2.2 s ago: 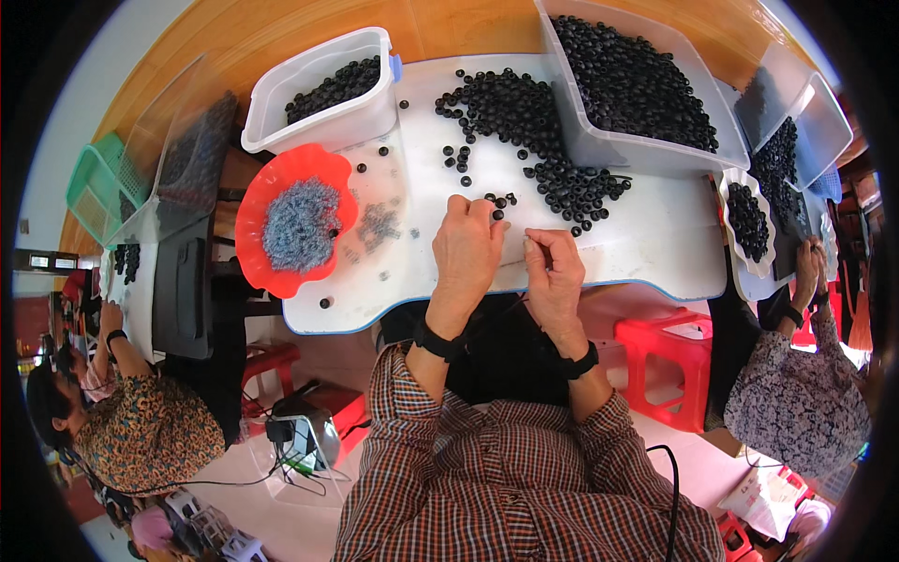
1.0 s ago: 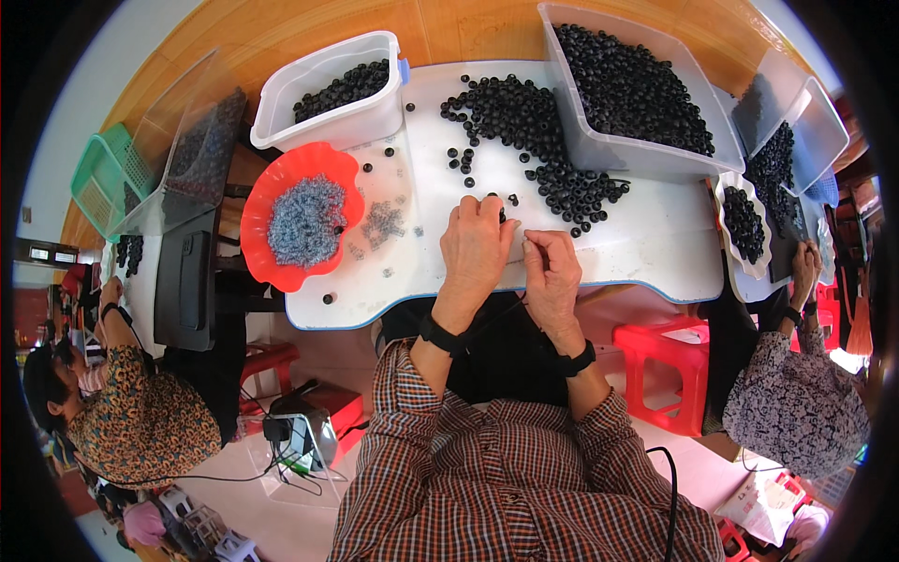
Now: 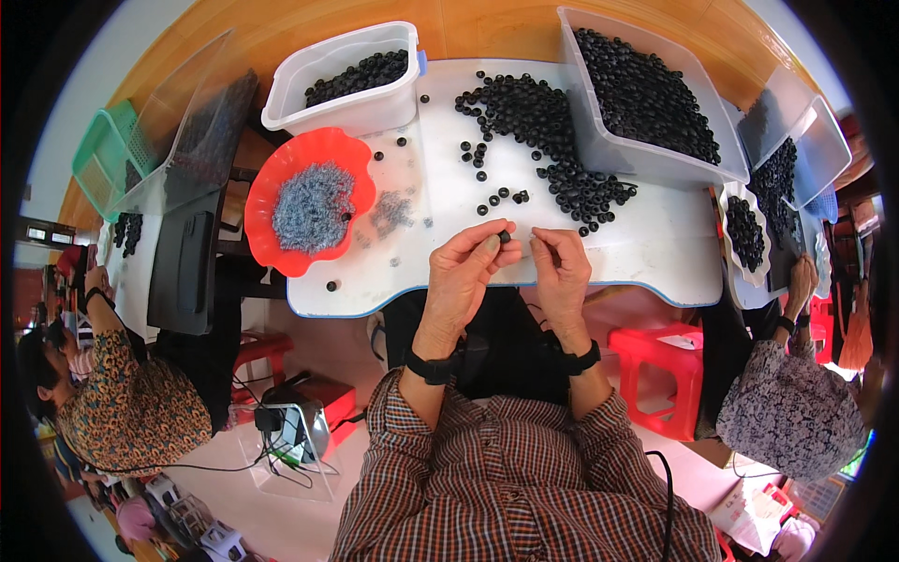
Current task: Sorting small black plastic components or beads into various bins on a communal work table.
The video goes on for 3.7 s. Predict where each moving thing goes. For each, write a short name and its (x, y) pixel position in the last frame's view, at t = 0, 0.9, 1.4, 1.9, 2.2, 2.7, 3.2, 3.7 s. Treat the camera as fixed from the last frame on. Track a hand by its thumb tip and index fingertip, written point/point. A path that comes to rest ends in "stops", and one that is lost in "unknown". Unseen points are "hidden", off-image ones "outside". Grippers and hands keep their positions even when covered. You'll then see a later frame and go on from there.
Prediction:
black round plastic bead: (504, 237) (486, 261) (481, 266) (479, 282) (475, 281) (475, 270) stops
small black plastic plug: (524, 195) (524, 195) (524, 195) (524, 195) (524, 195) (529, 205) (533, 214) (514, 226)
left hand: (495, 240)/(503, 221) (473, 263)/(484, 246) (470, 273)/(476, 252) (471, 283)/(478, 268) (463, 280)/(476, 266) (461, 270)/(473, 258) stops
right hand: (538, 242)/(539, 233) (511, 264)/(503, 252) (494, 273)/(488, 260) (488, 283)/(487, 273) (484, 280)/(483, 278) (542, 213)/(531, 197) (543, 220)/(539, 205) (526, 230)/(525, 223)

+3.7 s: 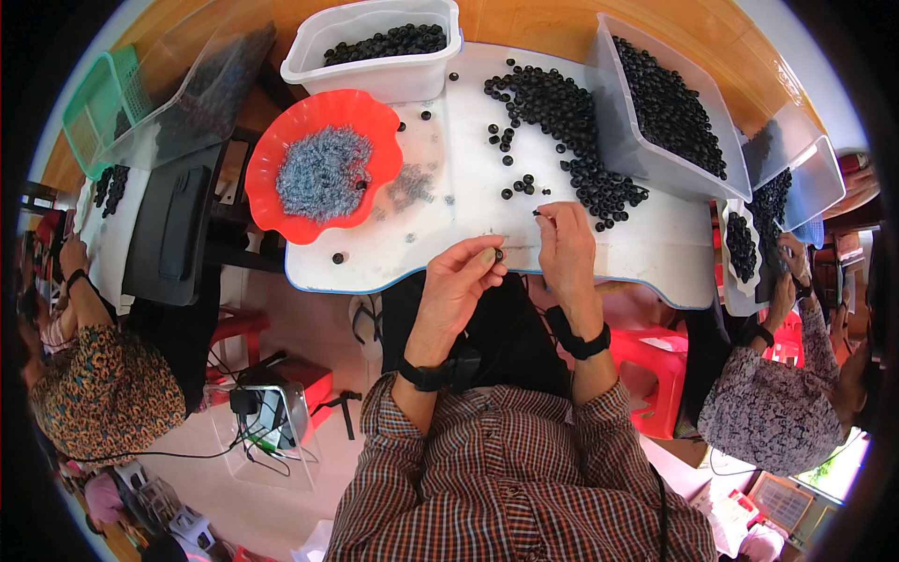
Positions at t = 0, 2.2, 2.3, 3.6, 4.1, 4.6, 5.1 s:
black round plastic bead: (499, 254) (494, 256) (494, 256) hidden (479, 258) (458, 176) hidden
small black plastic plug: (535, 214) (502, 257) (502, 258) hidden hidden hidden hidden
left hand: (487, 253)/(498, 238) (482, 255)/(490, 237) (481, 255)/(490, 237) (494, 259)/(498, 249) (467, 249)/(485, 241) (444, 157)/(464, 164) (437, 61)/(448, 73)
right hand: (547, 219)/(547, 212) (508, 261)/(507, 254) (508, 260)/(507, 254) (502, 272)/(505, 263) (511, 263)/(512, 252) (519, 257)/(522, 247) (536, 243)/(539, 235)

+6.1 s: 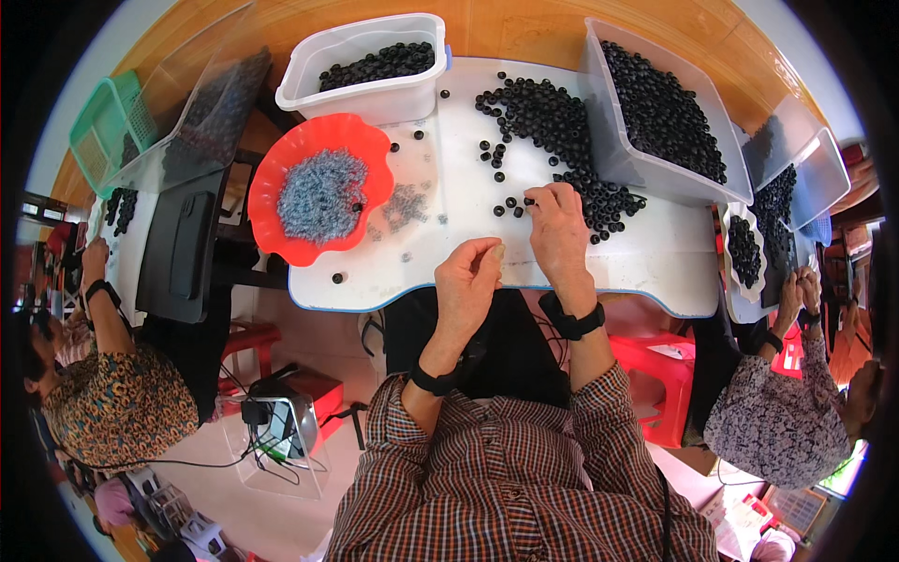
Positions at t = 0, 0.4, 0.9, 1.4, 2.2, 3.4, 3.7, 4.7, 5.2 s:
black round plastic bead: (530, 201) (500, 247) (442, 272) (435, 282) hidden hidden (425, 276) (449, 274) (468, 280)
small metal spring: hidden hidden hidden hidden hidden (431, 232) (444, 237) (460, 269) (472, 271)
right hand: (536, 209)/(529, 198) (508, 253)/(508, 242) (459, 257)/(446, 241) (456, 236)/(454, 222) (467, 230)/(458, 216) (441, 235)/(445, 229) (453, 243)/(452, 235) (471, 274)/(474, 262) (477, 274)/(482, 260)

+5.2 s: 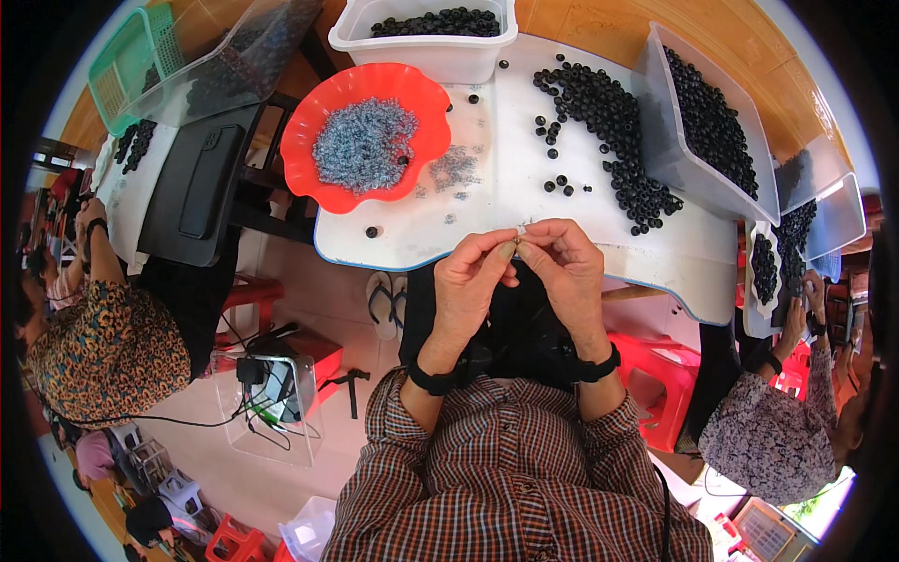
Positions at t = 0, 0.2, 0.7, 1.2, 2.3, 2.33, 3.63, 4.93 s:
small black plastic plug: (587, 188) (587, 188) (587, 188) (587, 188) (583, 194) (584, 194) (541, 240) (531, 244)
left hand: (505, 247)/(514, 235) (495, 242)/(507, 232) (491, 240)/(502, 231) (496, 245)/(505, 239) (504, 247)/(520, 243) (504, 247)/(520, 242) (512, 233)/(530, 227) (509, 236)/(526, 227)
right hand: (525, 246)/(530, 232) (524, 248)/(530, 235) (521, 252)/(524, 238) (523, 253)/(525, 234) (590, 200)/(592, 194) (589, 200)/(592, 194) (545, 248)/(545, 237) (537, 251)/(538, 237)

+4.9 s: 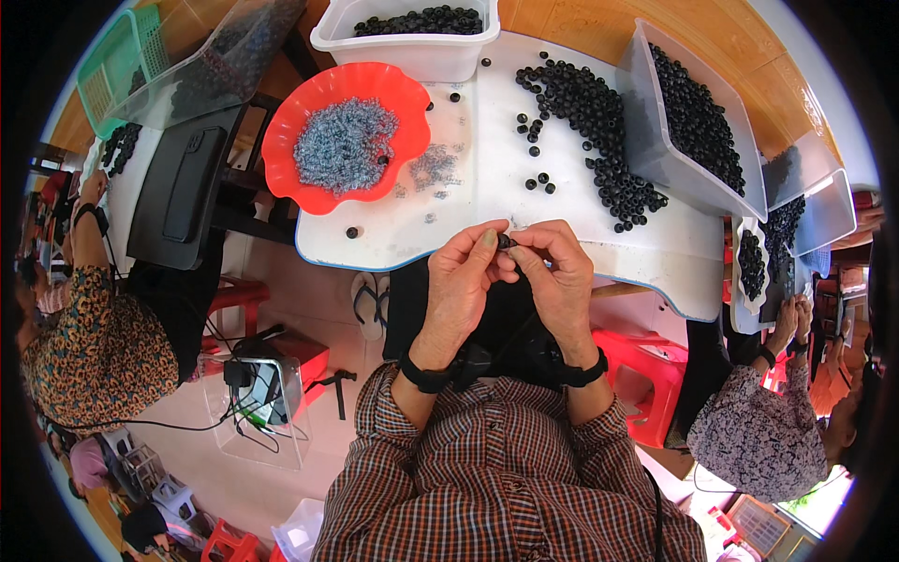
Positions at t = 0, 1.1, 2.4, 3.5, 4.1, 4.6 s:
black round plastic bead: (503, 240) (504, 243) hidden (460, 135) hidden hidden
left hand: (489, 235)/(506, 226) (489, 235)/(505, 229) (498, 248)/(504, 241) (448, 113)/(467, 128) (561, 121)/(563, 122) (581, 171)/(594, 161)
right hand: (518, 249)/(519, 236) (517, 250)/(519, 241) (510, 258)/(512, 250) (523, 252)/(524, 244) (579, 236)/(584, 226) (609, 233)/(647, 219)

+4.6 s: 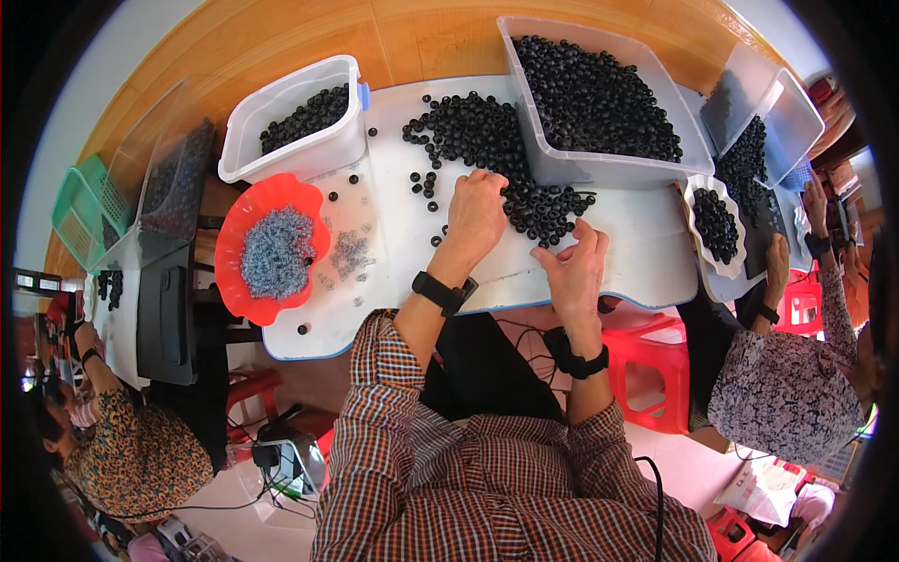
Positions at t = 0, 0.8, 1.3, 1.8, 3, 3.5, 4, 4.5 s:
left hand: (495, 201)/(504, 185) (456, 222)/(462, 209) (417, 242)/(417, 233) (437, 277)/(433, 268) (496, 306)/(508, 305) (516, 317)/(526, 322) (521, 328)/(528, 335) (527, 336)/(536, 339)
right hand: (540, 252)/(577, 223) (485, 241)/(507, 202) (484, 248)/(484, 231) (458, 245)/(462, 233) (474, 465)/(483, 477) (488, 491)/(492, 500) (512, 500)/(515, 508) (547, 495)/(548, 502)

